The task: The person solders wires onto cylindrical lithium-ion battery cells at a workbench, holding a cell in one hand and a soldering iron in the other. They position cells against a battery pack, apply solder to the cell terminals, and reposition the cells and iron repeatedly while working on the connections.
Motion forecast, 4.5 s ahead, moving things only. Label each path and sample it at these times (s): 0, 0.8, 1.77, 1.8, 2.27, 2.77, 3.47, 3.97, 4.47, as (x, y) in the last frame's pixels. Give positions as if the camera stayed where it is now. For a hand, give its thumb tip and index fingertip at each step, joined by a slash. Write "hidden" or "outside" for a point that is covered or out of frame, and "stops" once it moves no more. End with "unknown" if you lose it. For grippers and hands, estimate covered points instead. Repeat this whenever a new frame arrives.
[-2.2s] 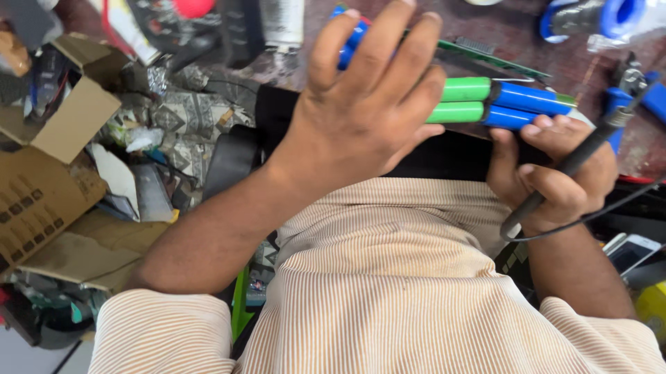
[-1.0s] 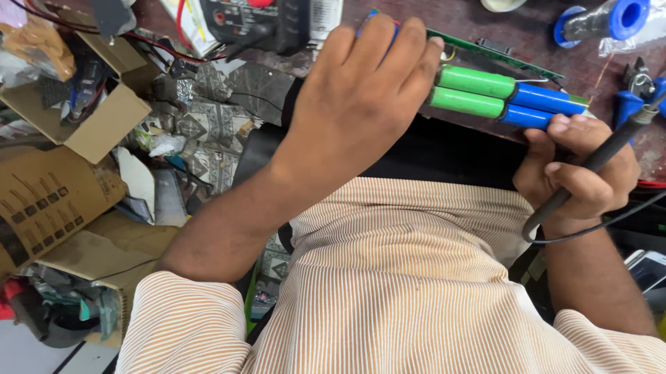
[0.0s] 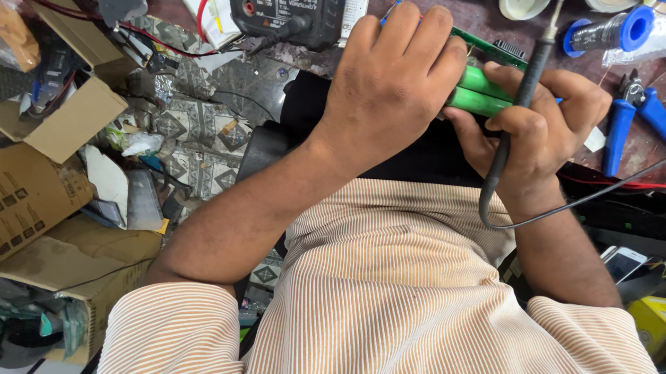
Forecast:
black soldering iron: (523, 96) (612, 140) (612, 145) (617, 145) (648, 145) outside (616, 53) outside hidden
pair of green battery cells: (479, 91) (493, 101) (515, 111) (515, 112) (523, 115) (530, 111) (522, 109) (514, 110) (517, 112)
left hand: (443, 56)/(447, 39) (483, 116)/(462, 108) (498, 136)/(474, 109) (497, 135)/(475, 110) (503, 148)/(489, 119) (509, 147)/(498, 117) (500, 140)/(492, 112) (494, 136)/(482, 107) (495, 139)/(486, 111)
right hand: (450, 116)/(504, 113) (520, 136)/(592, 143) (557, 146)/(585, 150) (563, 149)/(590, 152) (600, 178)/(657, 149) (662, 161)/outside outside outside unknown

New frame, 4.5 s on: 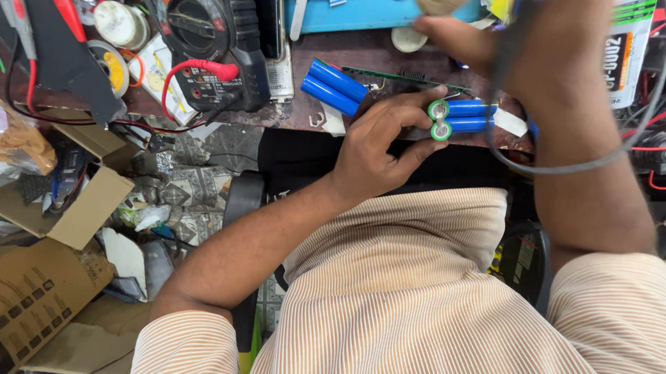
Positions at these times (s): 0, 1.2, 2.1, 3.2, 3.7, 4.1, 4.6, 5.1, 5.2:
black soldering iron: hidden (586, 62) (649, 181) (603, 115) (616, 114) (627, 175) (619, 103) (611, 38) (606, 48)
pair of green battery cells: (439, 121) (454, 117) (461, 110) (450, 118) (452, 119) (465, 108) (463, 109) (443, 115) (443, 117)
round yellow flux tin: hidden (487, 115) (526, 63) (480, 103) (492, 102) (564, 53) (526, 12) hidden hidden
left hand: (444, 145)/(426, 124) (457, 147)/(441, 119) (464, 138)/(450, 113) (466, 136)/(453, 94) (467, 138)/(455, 91) (468, 136)/(455, 108) (463, 136)/(450, 113) (446, 144)/(428, 119) (447, 146)/(427, 121)

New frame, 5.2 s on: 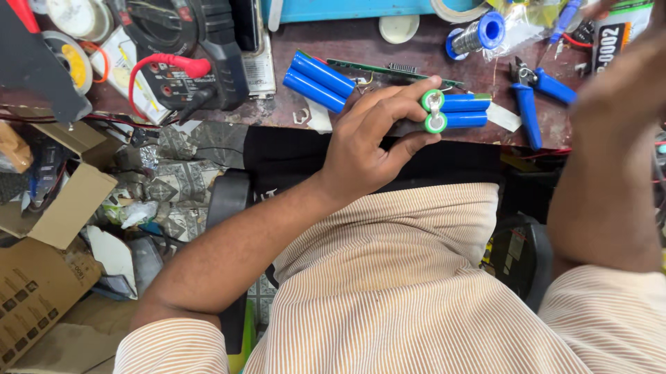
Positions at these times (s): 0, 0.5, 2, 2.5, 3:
black soldering iron: (601, 37) (573, 93) (553, 122) (508, 159) (501, 155)
pair of green battery cells: (434, 111) (416, 117) stops
left hand: (438, 141)/(417, 116) (425, 142)/(400, 115) (422, 142)/(399, 116) (426, 147)/(405, 118) (425, 145)/(408, 111)
right hand: (578, 2)/outside (546, 82)/(563, 53) (538, 126)/(553, 97) (475, 157)/(537, 152) (467, 154)/(529, 153)

